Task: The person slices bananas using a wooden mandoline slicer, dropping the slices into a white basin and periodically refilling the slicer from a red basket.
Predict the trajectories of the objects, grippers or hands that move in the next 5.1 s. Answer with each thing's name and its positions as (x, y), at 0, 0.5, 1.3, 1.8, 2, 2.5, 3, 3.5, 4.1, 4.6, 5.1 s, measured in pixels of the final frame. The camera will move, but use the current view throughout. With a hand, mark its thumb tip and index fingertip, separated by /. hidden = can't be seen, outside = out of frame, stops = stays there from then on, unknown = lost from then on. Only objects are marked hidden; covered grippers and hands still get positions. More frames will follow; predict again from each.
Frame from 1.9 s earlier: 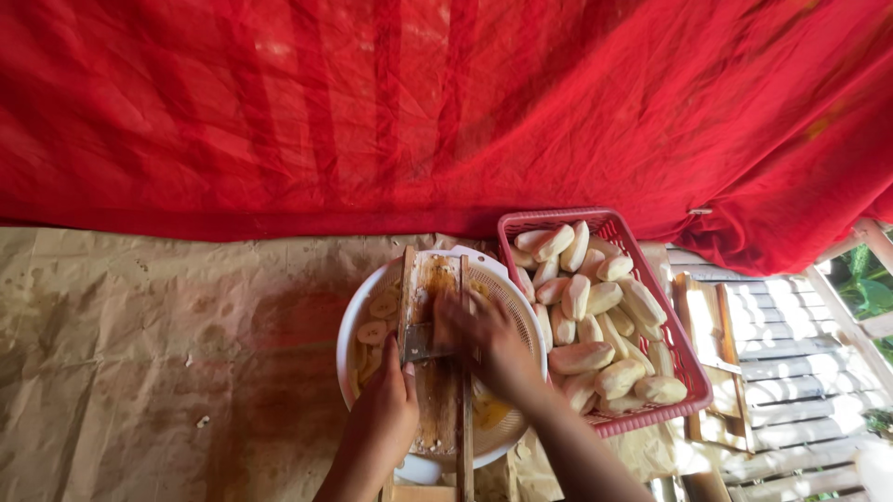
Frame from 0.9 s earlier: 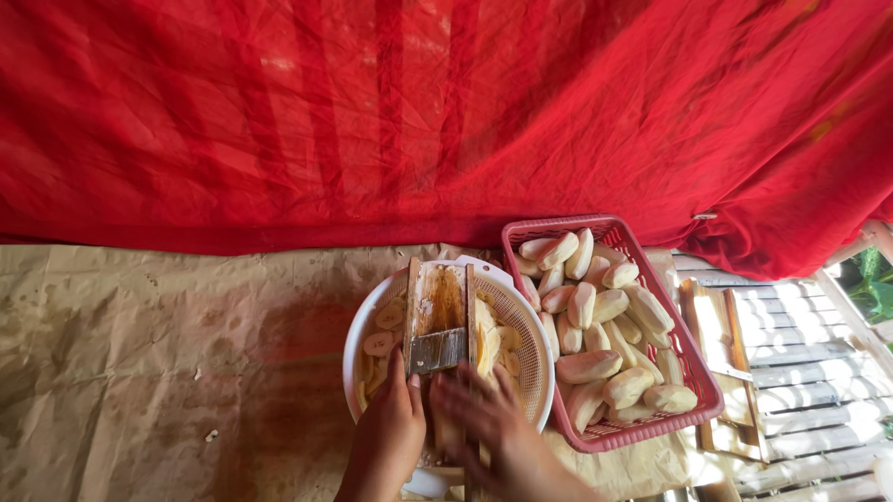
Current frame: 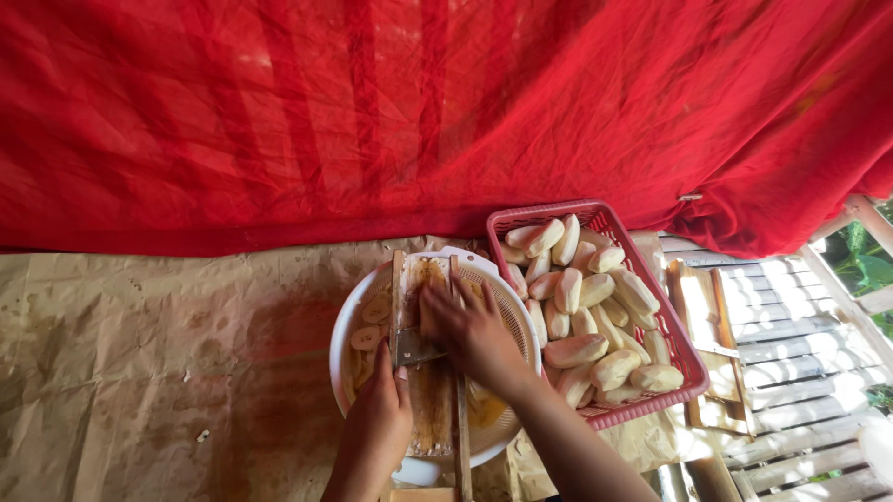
wooden mandoline slicer: (427, 367) (346, 345) (397, 358) (413, 349) stops
partly sliced peeled banana: hidden (368, 254) (399, 277) (402, 288) (405, 369) (401, 295) (412, 333) (424, 373) (419, 327) (416, 293) (417, 293)
left hand: (402, 374)/(381, 346) (314, 344)/(316, 311) (370, 360)/(353, 333) (386, 360)/(364, 331) (392, 361)/(367, 332) (388, 367)/(367, 333) stops
right hand: (440, 345)/(425, 301) (502, 360)/(486, 347) (439, 337)/(442, 319) (414, 322)/(394, 281) (414, 405)/(395, 360) (405, 325)/(389, 290) (413, 397)/(392, 358) (428, 391)/(410, 353) (422, 371)/(404, 335) (421, 315)/(403, 280) (419, 382)/(398, 343)

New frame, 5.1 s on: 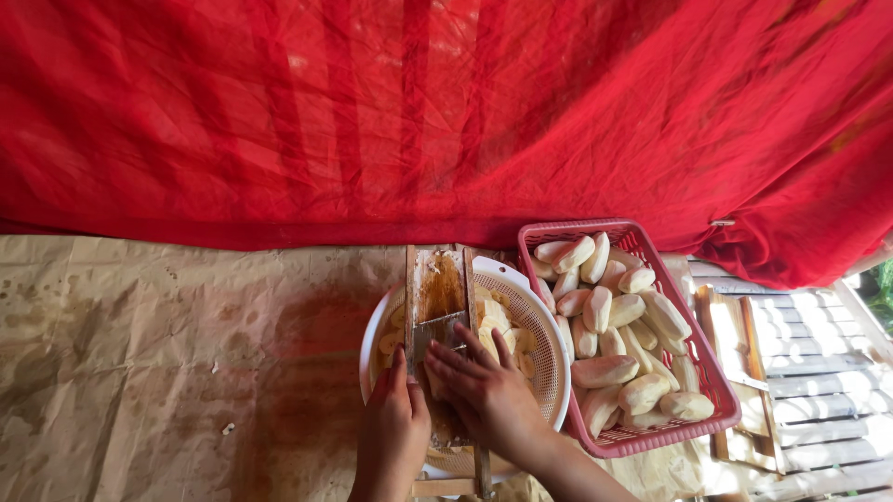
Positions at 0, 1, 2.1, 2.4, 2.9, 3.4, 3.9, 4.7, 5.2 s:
wooden mandoline slicer: (444, 363) (440, 369) (447, 365) (444, 370) (446, 362) (448, 363) (448, 363) (437, 356) (395, 329)
partly sliced peeled banana: (445, 301) (446, 301) (451, 306) (452, 307) (450, 308) (449, 309) (452, 310) (467, 291) (418, 256)
flat banana piece: hidden hidden hidden hidden hidden (450, 384) (450, 384) (425, 363) (381, 332)
left hand: (413, 375)/(400, 342) (412, 380)/(395, 346) (416, 378)/(401, 343) (415, 375)/(400, 340) (417, 377)/(402, 342) (418, 378)/(401, 343) (421, 373)/(402, 341) (395, 383)/(403, 343) (358, 359)/(364, 320)
right hand: (446, 393)/(428, 352) (449, 321)/(440, 284) (454, 404)/(439, 373) (458, 322)/(444, 292) (443, 404)/(424, 370) (450, 330)/(438, 304) (451, 429)/(454, 363) (460, 357)/(458, 326) (470, 360)/(459, 345)

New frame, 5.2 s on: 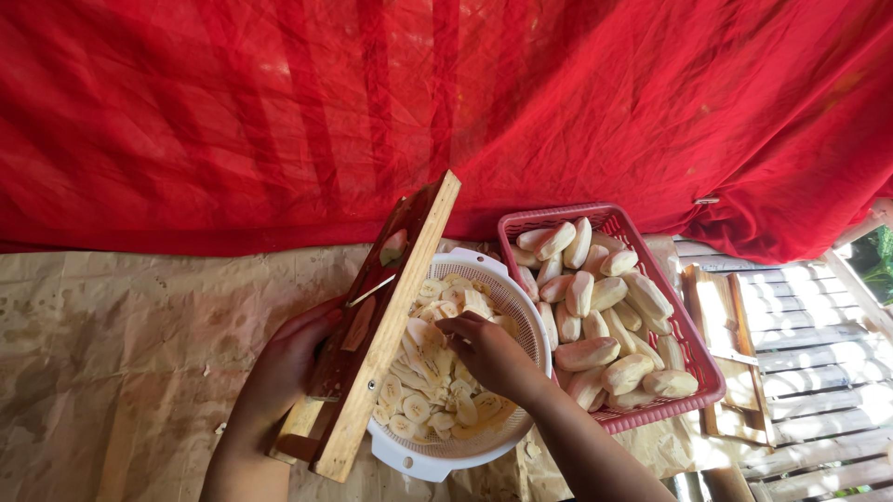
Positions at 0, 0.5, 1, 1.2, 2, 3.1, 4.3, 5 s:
wooden mandoline slicer: (374, 321) (433, 329) (448, 342) stops
partly sliced peeled banana: (393, 248) (435, 275) (449, 289) (445, 287) (443, 283) (443, 283) (445, 319) (453, 301)
flat banana piece: (359, 323) (438, 347) (450, 357) (447, 355) (446, 354) hidden hidden hidden
left hand: (339, 351)/(344, 313) (405, 338)/(389, 310) (427, 344)/(416, 324) stops
right hand: (448, 346)/(437, 333) (473, 326)/(465, 311) (468, 332)/(465, 322) (465, 332)/(462, 321) (463, 337)/(455, 331) (450, 396)/(439, 385) (440, 334)/(433, 304) (455, 327)/(443, 301)

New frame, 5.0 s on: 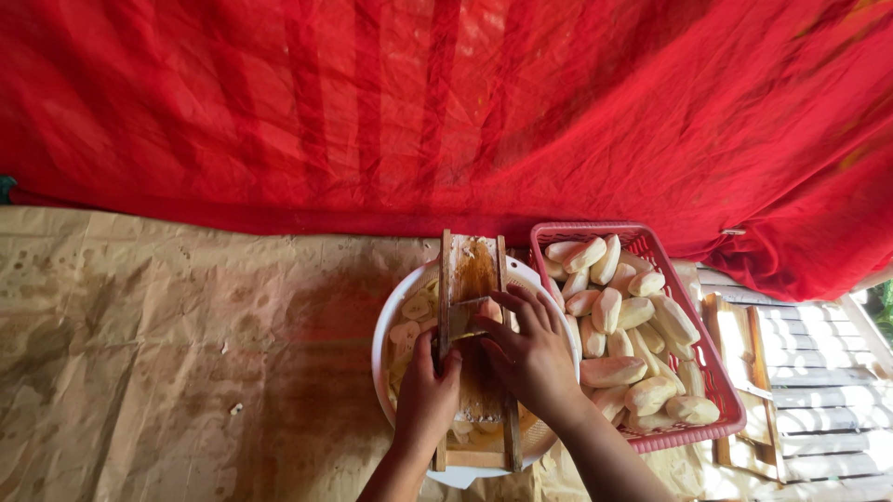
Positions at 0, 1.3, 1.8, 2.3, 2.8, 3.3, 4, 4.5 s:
partly sliced peeled banana: (488, 312) (474, 348) (481, 307) (472, 345) (473, 324) (485, 347) (483, 324) (476, 333)
right hand: (490, 340)/(481, 312) (478, 364)/(471, 334) (481, 313)/(474, 288) (472, 363)/(468, 332) (469, 334)/(466, 308) (484, 350)/(482, 324) (482, 329)/(481, 312) (475, 338)/(476, 321)

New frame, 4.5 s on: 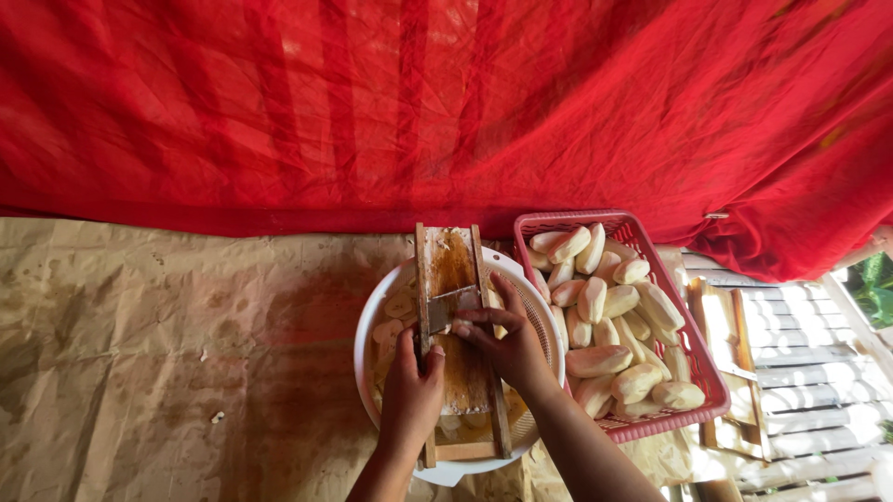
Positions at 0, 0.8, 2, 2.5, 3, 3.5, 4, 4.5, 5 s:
partly sliced peeled banana: (462, 326) (461, 310) (460, 308) (462, 325) hidden hidden hidden hidden hidden
right hand: (460, 332)/(461, 315) (460, 317)/(461, 302) (460, 312)/(463, 309) (458, 324)/(462, 321) (461, 256)/(467, 248) (448, 240)/(447, 220) (464, 324)/(452, 308) (500, 303)/(493, 291) (518, 304)/(515, 295)

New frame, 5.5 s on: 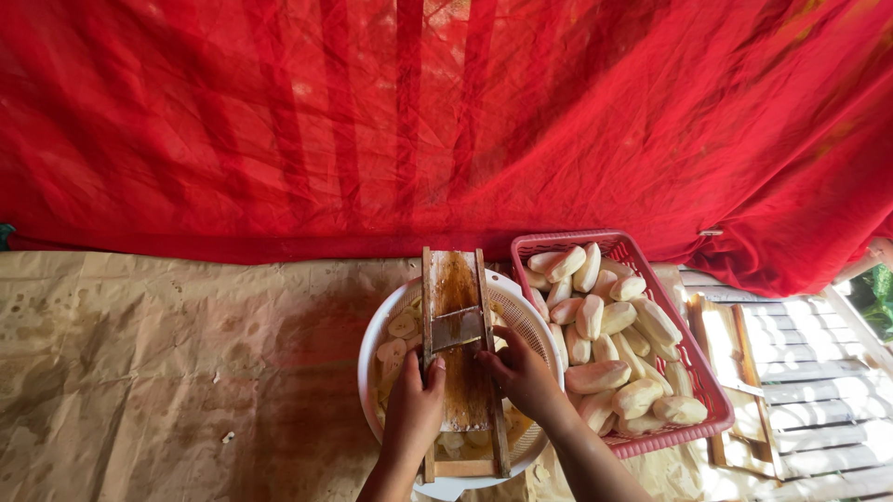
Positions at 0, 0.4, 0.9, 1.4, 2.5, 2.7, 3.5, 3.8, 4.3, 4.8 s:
large peeled banana: (597, 376) (597, 376) (597, 376) (589, 368) (429, 356) (434, 277) (450, 346) (465, 283) (484, 298) (489, 342)
left hand: (440, 359)/(430, 352) (438, 360)/(432, 359) (440, 358)/(429, 347) (440, 357)/(428, 344) (438, 357)/(429, 331) stops
right hand: (481, 356)/(488, 330) (534, 324)/(531, 320) (602, 301)/(587, 297) (598, 388)/(586, 351) (457, 381)/(455, 324) (451, 301)/(457, 252) (464, 371)/(483, 321) (463, 312)/(484, 266) (471, 329)/(492, 282) (471, 375)/(491, 325)

